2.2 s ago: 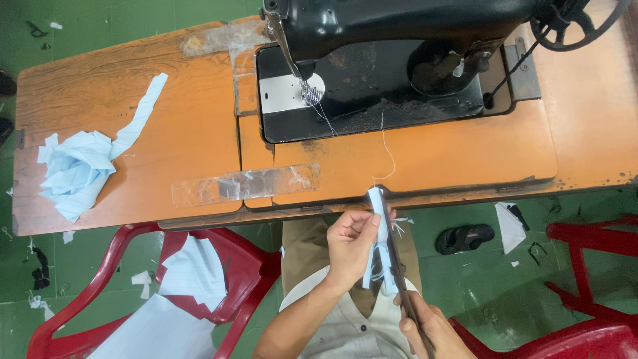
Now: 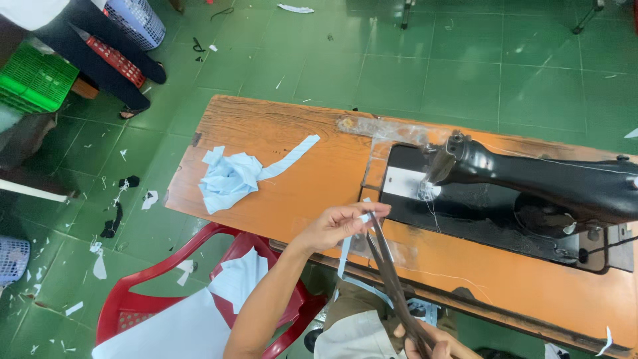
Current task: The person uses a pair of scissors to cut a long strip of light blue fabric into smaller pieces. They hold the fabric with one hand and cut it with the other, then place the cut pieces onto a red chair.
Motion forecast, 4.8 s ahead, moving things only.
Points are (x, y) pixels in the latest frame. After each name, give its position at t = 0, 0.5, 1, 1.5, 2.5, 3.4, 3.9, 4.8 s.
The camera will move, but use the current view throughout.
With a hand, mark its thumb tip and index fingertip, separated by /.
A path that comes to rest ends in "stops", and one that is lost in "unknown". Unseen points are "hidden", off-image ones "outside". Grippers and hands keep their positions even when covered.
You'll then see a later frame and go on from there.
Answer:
large dark scissors: (396, 294) (410, 283) (408, 280) (406, 272) (423, 255) (382, 277) (400, 256) (389, 261)
long narrow light blue fabric strip: (346, 249) (346, 251) (346, 253) (345, 248) (340, 231) (341, 172) (347, 204) (355, 228)
left hand: (361, 222)/(366, 234) (372, 219)/(374, 228) (368, 223)/(373, 213) (367, 200)/(372, 212) (348, 178)/(356, 188) (289, 77)/(304, 75) (291, 190)/(291, 201) (349, 193)/(361, 191)
right hand: (439, 332)/(395, 334) (428, 322)/(400, 316) (424, 317)/(396, 310) (413, 304)/(391, 296) (447, 298)/(398, 282) (413, 296)/(368, 304) (421, 279)/(385, 285) (415, 288)/(374, 281)

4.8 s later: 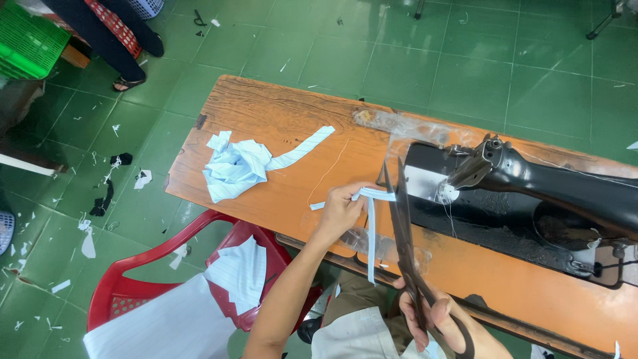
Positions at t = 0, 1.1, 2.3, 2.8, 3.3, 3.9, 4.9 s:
large dark scissors: (408, 267) (499, 284) (460, 235) (460, 235) (460, 235) (460, 235) (494, 247)
long narrow light blue fabric strip: (371, 229) (324, 237) (393, 252) (453, 254) (425, 269) (395, 228) (375, 214)
short narrow light blue fabric strip: hidden (343, 155) (356, 168) (360, 172) (321, 176) stops
left hand: (365, 193)/(380, 191) (338, 178)/(335, 180) (309, 134)/(316, 148) (342, 167)/(345, 167) (456, 291)/(465, 291) (279, 137)/(297, 140) outside
right hand: (442, 301)/(390, 287) (502, 327)/(511, 301) outside/(491, 337) outside/(594, 341) (376, 167)/(372, 170) (472, 302)/(466, 297) (441, 200)/(437, 189)

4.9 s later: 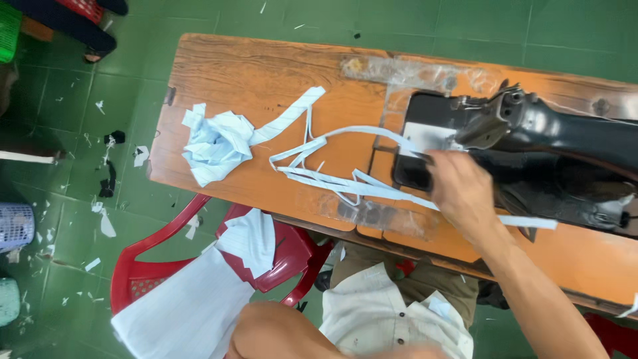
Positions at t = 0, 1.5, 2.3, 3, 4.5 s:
large dark scissors: (498, 207) (607, 248) (443, 223) (518, 239) (453, 235)
long narrow light blue fabric strip: (364, 189) (424, 202) (413, 203) (431, 206) (448, 210)
left hand: outside (405, 171)/(408, 173) (424, 220)/(417, 226) (441, 237)/(438, 240) (438, 236)/(461, 204)
right hand: (437, 166)/(431, 154) outside (445, 231)/(462, 245) (501, 228)/(495, 235) (459, 244)/(472, 249)

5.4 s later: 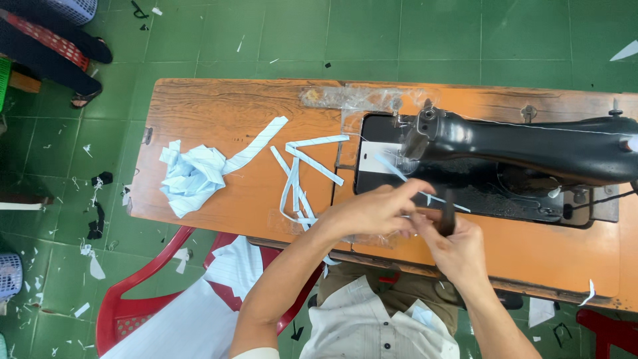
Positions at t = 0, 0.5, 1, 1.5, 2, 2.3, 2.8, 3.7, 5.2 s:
large dark scissors: (448, 217) (621, 255) (446, 257) (434, 248) (454, 267) (576, 267) (458, 269) (441, 273) (454, 293)
long narrow light blue fabric strip: (399, 204) (473, 214) (418, 221) (418, 222) (434, 240) (486, 247) (435, 224) (428, 225) (432, 231)
left hand: (413, 229)/(433, 193) (382, 203)/(400, 199) (410, 241)/(434, 216) (406, 243)/(431, 215) (440, 250)/(458, 215) (432, 291)/(450, 266) (406, 257)/(432, 220) (403, 273)/(435, 237) (408, 284)/(448, 243)
right hand: (409, 219)/(414, 228) (599, 229)/(595, 238) (443, 270)/(451, 271) (430, 258)/(439, 262) (409, 263)/(429, 291) (530, 235)/(526, 244) (457, 288)/(455, 280) (437, 279)/(452, 284) (453, 300)/(458, 293)

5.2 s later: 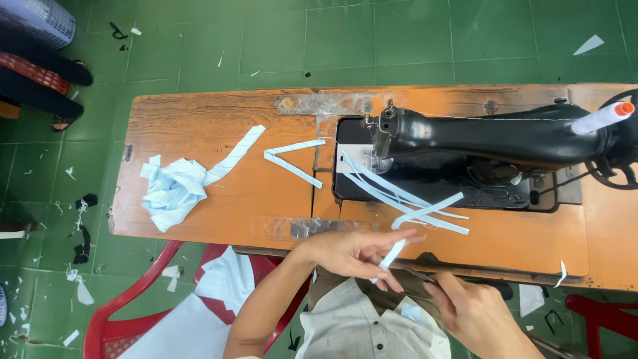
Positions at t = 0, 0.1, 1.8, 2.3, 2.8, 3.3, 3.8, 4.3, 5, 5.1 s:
large dark scissors: (427, 278) (422, 280) hidden outside hidden hidden hidden hidden hidden hidden
long narrow light blue fabric strip: (404, 221) (402, 221) (400, 202) (414, 208) (233, 264) (287, 264) (196, 295) (250, 284) stops
short narrow light blue fabric strip: (276, 160) (276, 160) (276, 160) (276, 160) (276, 160) (275, 217) hidden hidden hidden hidden
left hand: (385, 275)/(419, 232) (384, 274)/(419, 228) (377, 198)/(389, 196) (419, 229)/(419, 203) (180, 235)/(189, 246) (257, 261)/(290, 243) (203, 285)/(209, 290) (215, 312)/(211, 302) (373, 187)/(378, 169) (374, 187)/(373, 169)

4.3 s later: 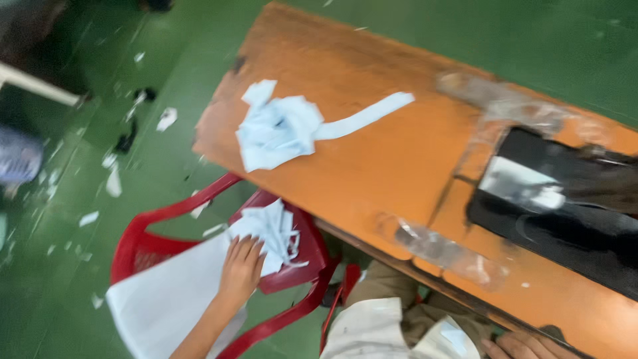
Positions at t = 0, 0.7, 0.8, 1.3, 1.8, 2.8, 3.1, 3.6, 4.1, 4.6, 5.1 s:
wide light blue fabric strip: (367, 116) (367, 116) (367, 116) (367, 116) (367, 116) (613, 10) (431, 170) (448, 217) (419, 197) (435, 267) (536, 331)
left hand: (263, 254)/(263, 242) (556, 223)/(565, 202) (555, 222)/(555, 197) (552, 219)/(557, 195) (522, 168)/(526, 170) unknown
right hand: outside/(510, 346) (558, 272)/(551, 242) (627, 204)/(635, 195) (589, 210)/(579, 209) outside (514, 201)/outside (572, 315)/(553, 307) (553, 270)/(557, 292) (488, 213)/(483, 245) outside/(538, 314) (608, 336)/(586, 336)

